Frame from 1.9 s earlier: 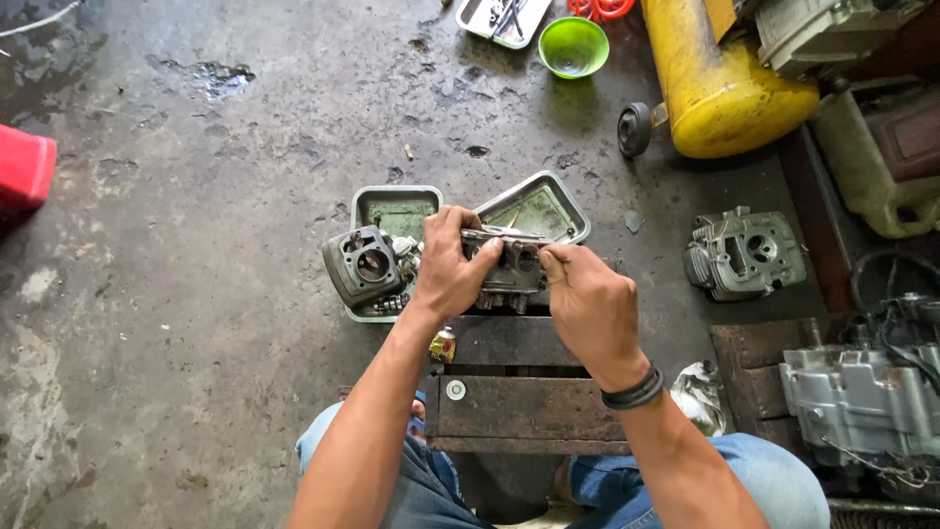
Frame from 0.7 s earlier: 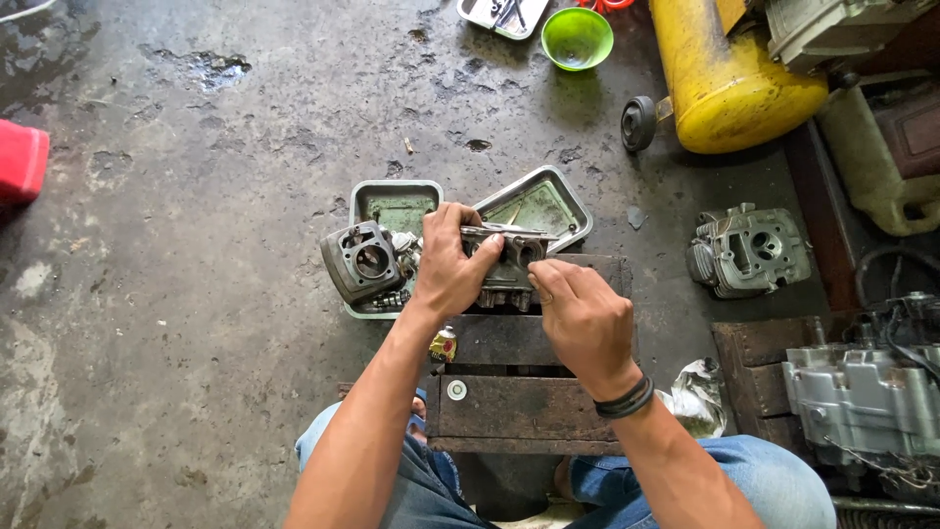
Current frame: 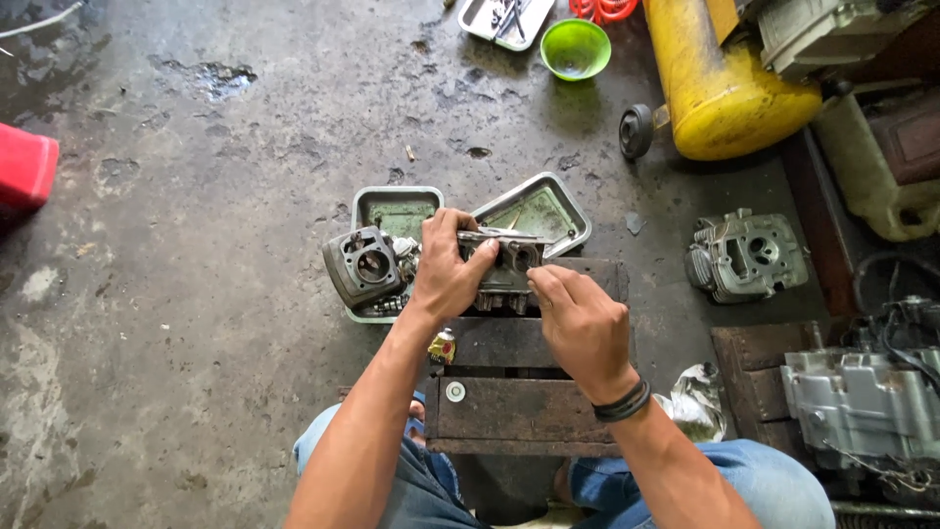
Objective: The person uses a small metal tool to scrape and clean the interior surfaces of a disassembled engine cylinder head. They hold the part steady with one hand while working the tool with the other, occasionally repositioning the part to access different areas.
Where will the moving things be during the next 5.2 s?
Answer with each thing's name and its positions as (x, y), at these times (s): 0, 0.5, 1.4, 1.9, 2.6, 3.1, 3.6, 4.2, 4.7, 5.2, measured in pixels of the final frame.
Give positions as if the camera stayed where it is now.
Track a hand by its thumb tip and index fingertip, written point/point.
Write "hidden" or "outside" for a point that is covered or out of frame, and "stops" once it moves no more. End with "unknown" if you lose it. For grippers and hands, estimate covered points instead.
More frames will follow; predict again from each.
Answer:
right hand: (531, 283)/(528, 275) (529, 275)/(524, 268) (534, 276)/(530, 271) (529, 277)/(524, 268) (534, 272)/(528, 266) (537, 266)/(533, 264) (530, 266)/(529, 265) stops

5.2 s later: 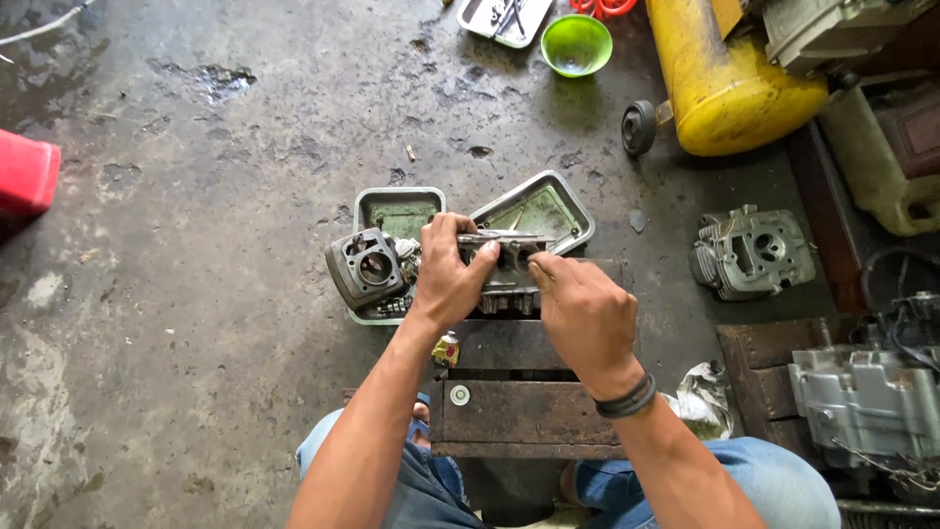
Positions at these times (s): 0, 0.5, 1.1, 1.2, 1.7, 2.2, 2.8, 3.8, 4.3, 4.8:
thin metal scraping tool: (530, 262) (576, 267) (570, 271) (562, 273) (544, 285) (527, 285) (520, 287) (519, 286) (520, 285) (511, 282)
left hand: (498, 251)/(476, 240) (486, 244)/(467, 237) (471, 264)/(461, 259) (472, 263)/(462, 257) (479, 260)/(484, 244) (483, 259)/(486, 243) (486, 263)/(497, 245) stops
right hand: (533, 267)/(533, 264) (563, 263)/(557, 253) (561, 261)/(549, 258) (548, 267)/(542, 254) (534, 279)/(524, 273) (531, 286)/(514, 282) (517, 298)/(511, 291) (520, 299)/(514, 291) (523, 301)/(516, 292) (517, 294)/(511, 285)

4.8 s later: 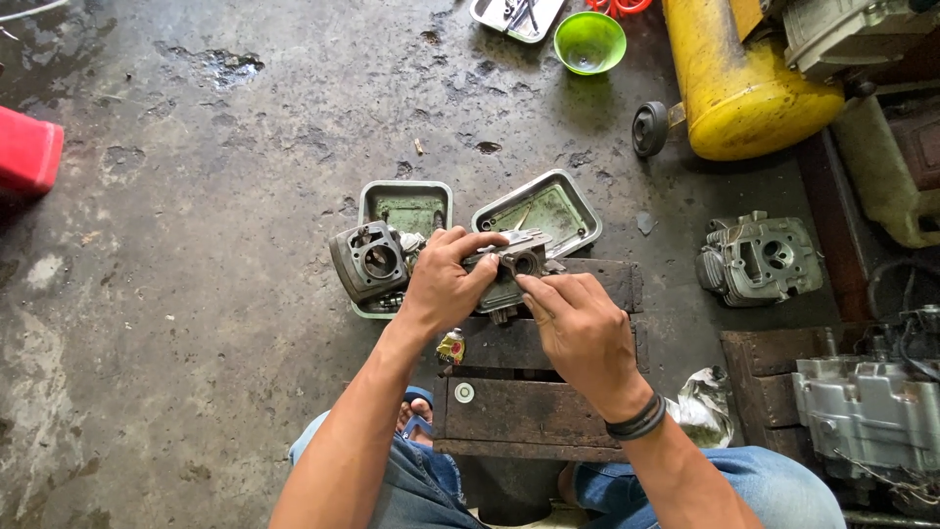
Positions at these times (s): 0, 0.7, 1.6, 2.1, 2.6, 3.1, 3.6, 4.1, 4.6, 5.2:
thin metal scraping tool: (521, 279) (521, 279) (518, 279) (520, 279) (529, 275) (544, 280) (536, 270) (532, 267) stops
right hand: (526, 292)/(521, 282) (527, 292)/(520, 280) (527, 293)/(519, 281) (530, 291)/(521, 282) (539, 291)/(529, 276) (544, 280)/(532, 273) (545, 275)/(550, 278) (540, 275)/(546, 280) stops

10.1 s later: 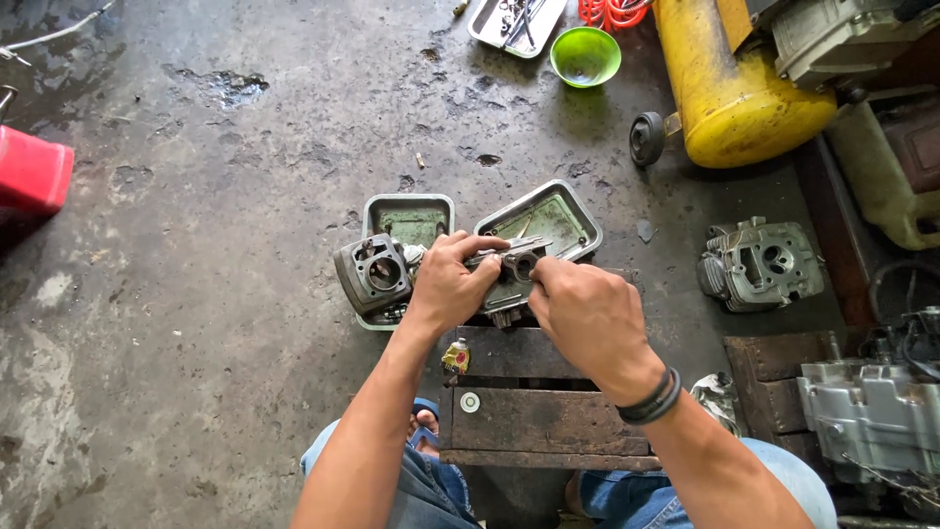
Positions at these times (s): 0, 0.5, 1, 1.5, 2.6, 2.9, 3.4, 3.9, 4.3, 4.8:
right hand: (539, 284)/(544, 286) (542, 290)/(547, 292) (540, 290)/(549, 296) (539, 291)/(548, 295) (539, 292)/(548, 299) (541, 292)/(551, 300) (542, 292)/(552, 299) (547, 284)/(552, 285) (553, 287)/(557, 287) (555, 288)/(564, 287)

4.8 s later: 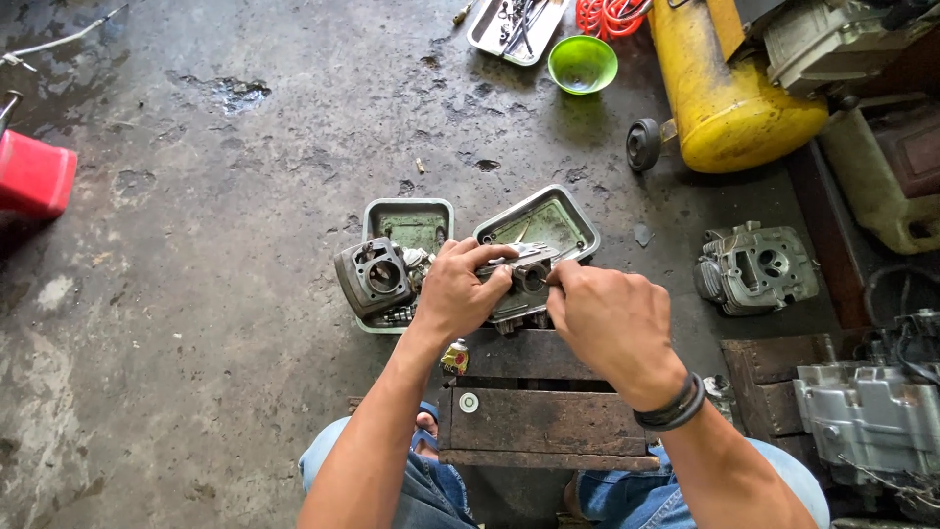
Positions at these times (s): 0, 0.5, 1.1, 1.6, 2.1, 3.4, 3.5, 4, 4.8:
right hand: (554, 290)/(562, 288) (560, 280)/(562, 270) (545, 290)/(550, 289) (538, 292)/(546, 299) (537, 288)/(545, 295) (534, 287)/(544, 292) (540, 290)/(549, 297) (545, 287)/(555, 289) (540, 288)/(550, 295)

